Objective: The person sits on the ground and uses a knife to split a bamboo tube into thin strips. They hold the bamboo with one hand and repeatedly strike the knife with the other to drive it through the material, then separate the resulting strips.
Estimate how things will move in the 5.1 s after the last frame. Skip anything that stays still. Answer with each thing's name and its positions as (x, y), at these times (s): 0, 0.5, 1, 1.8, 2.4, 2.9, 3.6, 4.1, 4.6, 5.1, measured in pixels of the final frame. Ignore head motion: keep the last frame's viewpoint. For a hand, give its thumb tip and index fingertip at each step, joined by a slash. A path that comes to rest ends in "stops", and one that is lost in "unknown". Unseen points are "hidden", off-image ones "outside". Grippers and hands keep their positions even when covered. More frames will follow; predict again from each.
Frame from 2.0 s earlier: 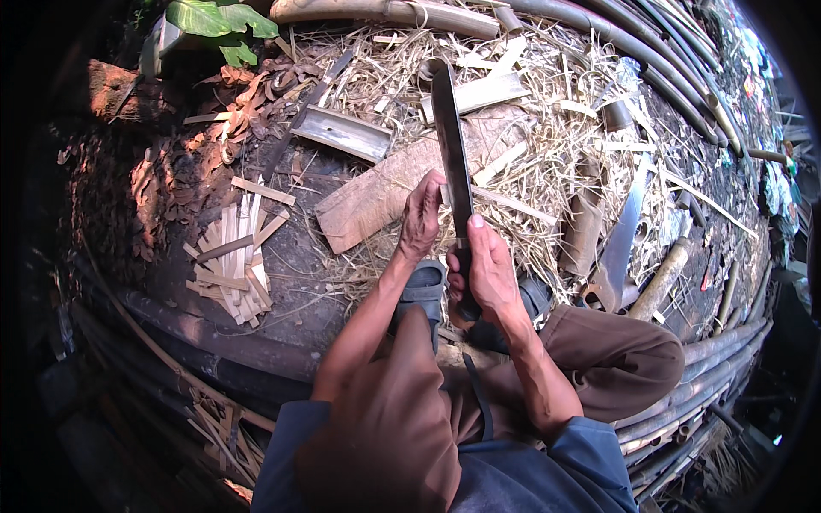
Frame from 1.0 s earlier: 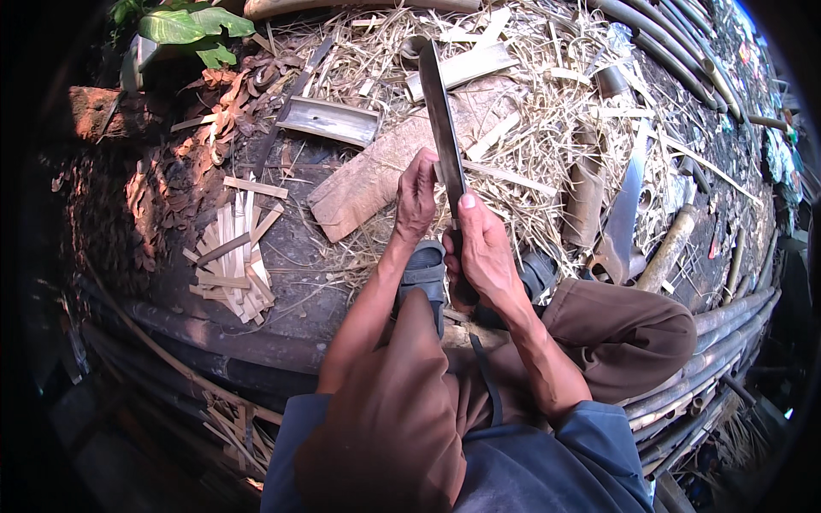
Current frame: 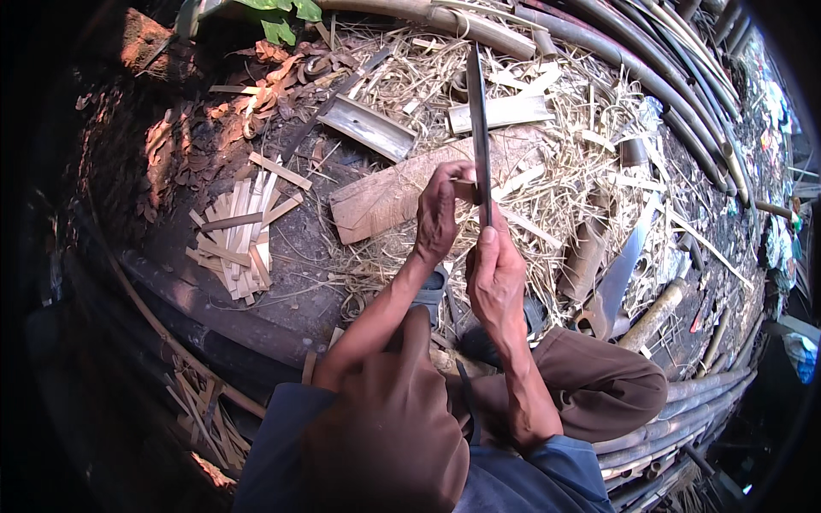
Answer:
machete with dark handle: (482, 160) (462, 164) (450, 206) (434, 189) (440, 203) (435, 201) (454, 232) (444, 224) (446, 226) (431, 207)
flat bamboo strip: (467, 191) (478, 186) (511, 190) (520, 190) (541, 211) (526, 225) (448, 190) (480, 221) (495, 217) (475, 172)
left hand: (440, 181)/(457, 169) (380, 189)/(390, 174) (478, 189)/(471, 161) (473, 160)/(458, 151) (485, 171)/(473, 163) (479, 175)/(465, 166) (363, 144)/(355, 147) (377, 168)/(383, 177) (373, 163)/(379, 183) (424, 171)/(423, 161)
right hand: (480, 229)/(477, 202) (473, 222)/(482, 194) (447, 227)/(459, 203) (443, 222)/(452, 205) (447, 230)/(452, 217) (452, 230)/(456, 214) (451, 289)/(468, 278) (436, 257)/(439, 257) stops

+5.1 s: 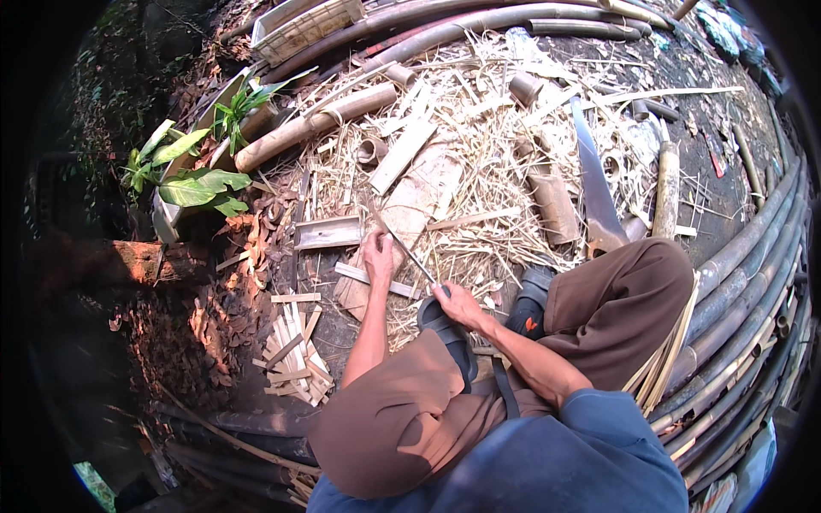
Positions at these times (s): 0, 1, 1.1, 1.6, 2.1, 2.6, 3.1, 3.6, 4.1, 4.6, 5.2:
machete with dark handle: (410, 256) (418, 254) (397, 271) (423, 262) (439, 250) (435, 249) (439, 263) (443, 268) (420, 275) (425, 268) (405, 215)
flat bamboo strip: (377, 221) (375, 250) (374, 248) (373, 244) (365, 278) (298, 383) (295, 370) stops
flat bamboo strip: (376, 281) (376, 281) (376, 281) (376, 281) (376, 281) (376, 281) (388, 278) (353, 269) (366, 268) (351, 269) (377, 242)
left hand: (386, 236)/(383, 230) (340, 254)/(361, 258) (337, 253)/(357, 256) (341, 244)/(359, 249) (352, 271)/(367, 272) (326, 370)/(330, 369) (361, 264)/(347, 272) (324, 267)/(329, 259) (341, 273)/(360, 284) (334, 265)/(340, 255) (370, 242)/(395, 239)
right hand: (437, 287)/(444, 293) (428, 283)/(438, 283) (416, 295)/(429, 295) (437, 281)/(446, 281) (458, 271)/(465, 273) (460, 273)/(470, 280) (455, 294)/(467, 297) (454, 283)/(463, 281) (431, 297)/(442, 298) (448, 284)/(459, 289) (430, 270)/(428, 235)

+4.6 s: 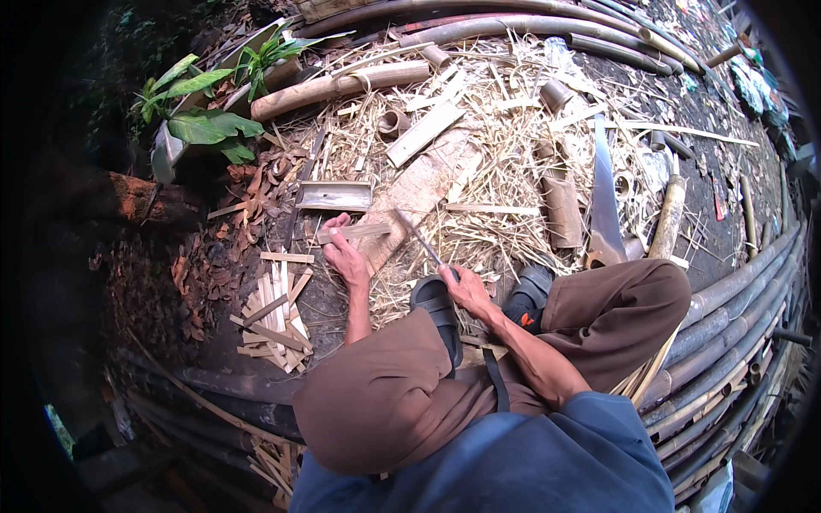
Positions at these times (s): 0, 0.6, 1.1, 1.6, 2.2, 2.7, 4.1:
machete with dark handle: (426, 246) (425, 186) (416, 190) (415, 194) (415, 192) (406, 184) (393, 176)
flat bamboo strip: (355, 232) (391, 209) (413, 214) (417, 215) (419, 213) (413, 211) (411, 216)
left hand: (336, 226)/(343, 217) (380, 208)/(404, 210) (405, 208)/(422, 219) (409, 206)/(427, 218) (410, 205)/(426, 219) (404, 204)/(424, 213) (411, 221)/(407, 203)
right hand: (447, 266)/(455, 273) (442, 245)/(443, 211) (440, 219)/(440, 244) (436, 217)/(436, 242) (435, 217)/(433, 240) (428, 222)/(421, 207) (419, 217)/(415, 198)

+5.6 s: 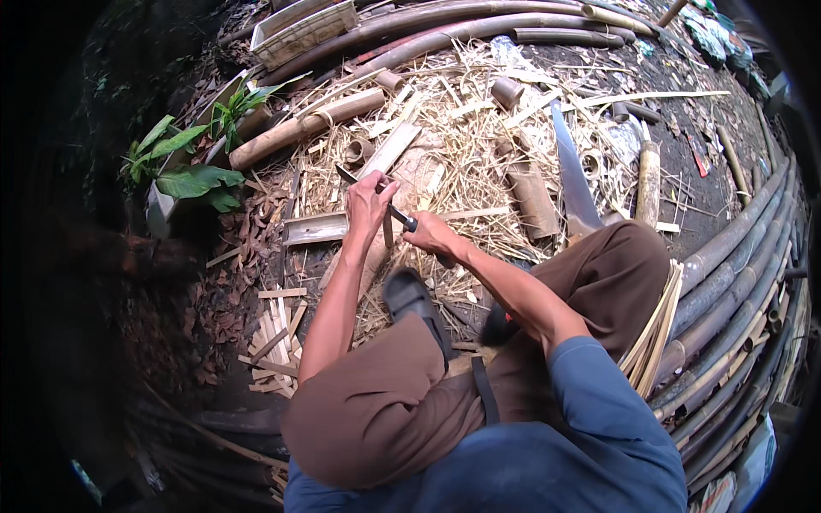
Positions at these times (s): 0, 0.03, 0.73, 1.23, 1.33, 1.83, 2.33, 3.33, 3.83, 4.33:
machete with dark handle: (395, 213) (394, 214) (415, 226) (396, 236) (399, 235) (401, 239) (402, 267) (369, 283) (389, 269) (409, 266)
flat bamboo strip: (386, 218) (385, 220) (410, 184) (386, 197) (387, 198) (386, 218) (334, 207) (355, 258) stops
left hand: (397, 184)/(384, 185) (399, 185)/(387, 188) (416, 179)/(405, 190) (400, 189)/(389, 193) (400, 194)/(389, 199) (399, 198)/(390, 203) (308, 198)/(315, 208) (328, 257)/(343, 273) (326, 254)/(341, 268) (317, 257)/(328, 260)
right hand: (405, 238)/(411, 232) (405, 237)/(411, 232) (433, 244)/(427, 236) (424, 257)/(424, 248) (425, 257)/(425, 245) (425, 258)/(429, 248) (433, 280)/(435, 267) (407, 298)/(413, 302) (417, 296)/(424, 299) (424, 288)/(434, 297)

